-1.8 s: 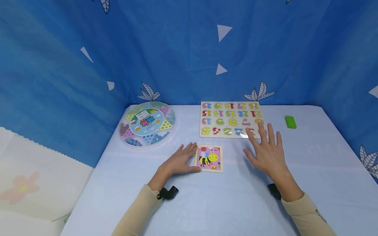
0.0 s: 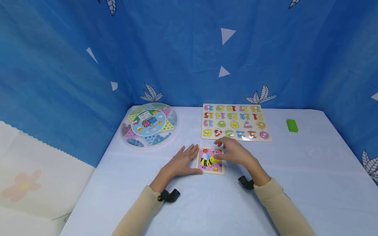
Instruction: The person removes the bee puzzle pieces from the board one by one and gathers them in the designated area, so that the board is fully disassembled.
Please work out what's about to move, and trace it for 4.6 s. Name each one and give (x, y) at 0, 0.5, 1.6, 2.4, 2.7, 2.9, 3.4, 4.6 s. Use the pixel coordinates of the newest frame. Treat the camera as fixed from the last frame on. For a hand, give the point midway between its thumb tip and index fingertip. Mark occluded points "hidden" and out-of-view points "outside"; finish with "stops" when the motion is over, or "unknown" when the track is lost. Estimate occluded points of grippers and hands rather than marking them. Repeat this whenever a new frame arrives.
pink corner puzzle piece with red spot: (203, 153) (203, 153) (204, 151) (204, 151) (205, 151) (204, 151) (204, 150) (215, 150)
right hand: (215, 152) (204, 155) (203, 155) (204, 154) (204, 154) (203, 153) (203, 153) (216, 152)

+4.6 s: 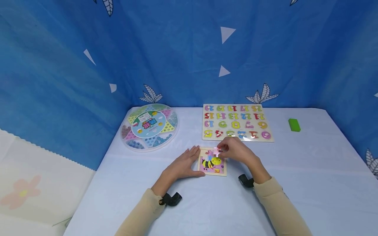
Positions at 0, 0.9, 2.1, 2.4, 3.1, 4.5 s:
pink corner puzzle piece with red spot: (216, 151) (234, 151) (237, 153) (237, 153) (237, 153) hidden
right hand: (217, 154) (236, 153) (238, 156) (238, 156) (238, 156) (216, 158)

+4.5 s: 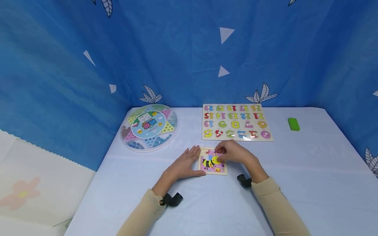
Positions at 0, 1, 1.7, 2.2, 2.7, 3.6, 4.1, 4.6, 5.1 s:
pink edge puzzle piece with blue wing tip: (212, 153) (212, 153) (213, 152) (212, 152) (212, 152) (214, 150) (218, 151) (224, 152) (233, 152)
right hand: (216, 158) (211, 156) (212, 155) (211, 155) (211, 155) (215, 154) (218, 154) (226, 155) (234, 155)

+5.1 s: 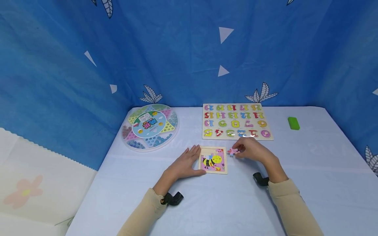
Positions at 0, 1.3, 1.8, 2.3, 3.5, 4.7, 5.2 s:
pink edge puzzle piece with blue wing tip: (233, 151) (248, 151) (249, 151) (249, 151) (249, 151) hidden hidden
right hand: (234, 154) (250, 154) (250, 154) (250, 154) (247, 154) (226, 154) (219, 155)

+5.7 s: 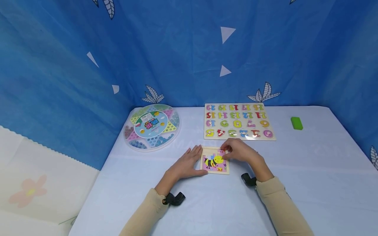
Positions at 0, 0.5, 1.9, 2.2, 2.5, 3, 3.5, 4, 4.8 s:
pink corner puzzle piece with yellow tab: (222, 153) (222, 153) (222, 152) (222, 153) (223, 153) (222, 153) (223, 152) (227, 152) (239, 154)
right hand: (222, 155) (222, 156) (221, 156) (221, 155) (222, 155) (222, 154) (223, 154) (228, 155) (241, 155)

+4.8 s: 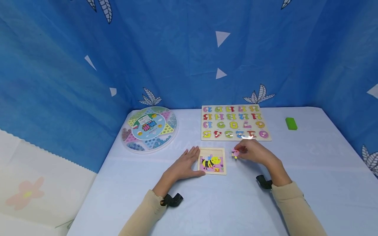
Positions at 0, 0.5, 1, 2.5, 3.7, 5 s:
pink corner puzzle piece with yellow tab: (235, 154) (246, 152) (254, 152) (259, 153) (259, 153) hidden
right hand: (237, 155) (248, 154) (256, 155) (261, 155) (260, 154) (241, 156)

